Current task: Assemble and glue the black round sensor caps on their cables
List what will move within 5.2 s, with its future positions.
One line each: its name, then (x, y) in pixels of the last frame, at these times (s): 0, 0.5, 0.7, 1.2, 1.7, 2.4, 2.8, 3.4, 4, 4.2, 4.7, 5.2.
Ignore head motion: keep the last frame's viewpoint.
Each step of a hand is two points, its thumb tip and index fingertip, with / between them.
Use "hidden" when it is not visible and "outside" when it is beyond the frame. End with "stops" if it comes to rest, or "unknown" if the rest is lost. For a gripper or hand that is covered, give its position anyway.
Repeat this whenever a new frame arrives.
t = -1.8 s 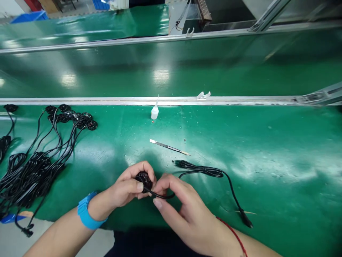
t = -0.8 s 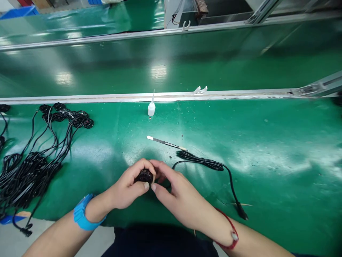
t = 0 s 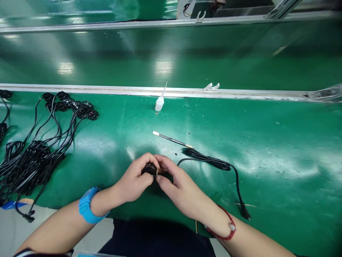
black round sensor cap with cable: (150, 170) (149, 170) (149, 169) (149, 168) (149, 169) (149, 169) (151, 170) (152, 166) (144, 167) (141, 167) (150, 175) (149, 170)
thin black brush with white tip: (172, 140) (172, 140) (172, 140) (172, 140) (172, 140) (172, 140) (172, 140) (172, 140) (172, 140) (172, 140) (171, 139) (182, 133)
left hand: (150, 179)/(157, 172) (149, 178)/(156, 171) (150, 178)/(156, 171) (150, 178)/(155, 170) (149, 176)/(155, 171) (150, 177)/(157, 171) (150, 181)/(156, 166) (162, 176)/(162, 156) (142, 171)/(151, 158) (136, 172)/(149, 160) (156, 188)/(156, 168) (154, 178)/(153, 164)
right hand: (157, 176)/(147, 159) (158, 176)/(146, 157) (157, 175)/(146, 157) (157, 174)/(147, 159) (156, 174)/(146, 159) (157, 176)/(148, 160) (160, 177)/(153, 160) (158, 172)/(154, 159) (179, 161)/(173, 151) (181, 145)/(177, 135) (175, 139)/(176, 138) (185, 137)/(183, 136)

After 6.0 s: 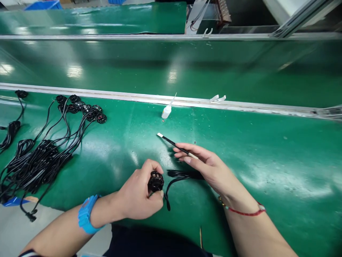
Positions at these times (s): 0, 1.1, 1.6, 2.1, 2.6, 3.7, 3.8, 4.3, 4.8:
black round sensor cap with cable: (156, 181) (154, 174) (155, 174) (154, 171) (154, 172) (150, 170) (151, 170) (152, 169) (144, 163)
thin black brush with white tip: (179, 148) hidden (182, 204) (188, 210) (184, 200) (172, 135) stops
left hand: (157, 192)/(159, 176) (154, 183)/(157, 168) (155, 184)/(158, 169) (155, 178)/(157, 166) (157, 180)/(159, 167) (159, 180)/(155, 165) (159, 181)/(156, 165) (154, 183)/(157, 165) (140, 172)/(149, 156)

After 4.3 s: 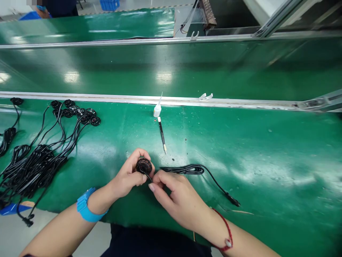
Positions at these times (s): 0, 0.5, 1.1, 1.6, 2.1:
black round sensor cap with cable: (143, 166) (135, 160) (133, 160) (184, 144) (237, 127)
left hand: (145, 180)/(148, 162) (131, 169)/(140, 154) (133, 167)/(142, 155) (196, 149)/(190, 140) (256, 125)/(248, 125)
right hand: (153, 183)/(158, 194) (174, 170)/(171, 173) (198, 180)/(192, 165) (294, 201)/(276, 186) (323, 250)/(313, 231)

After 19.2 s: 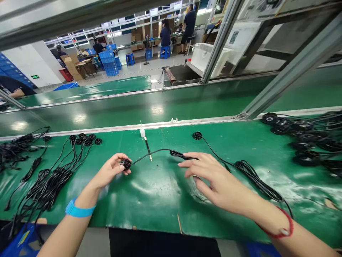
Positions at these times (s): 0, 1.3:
black round sensor cap with cable: (126, 164) (142, 167)
left hand: (127, 165)/(128, 159) (141, 159)/(147, 165)
right hand: (196, 178)/(185, 182) (152, 167)/(146, 164)

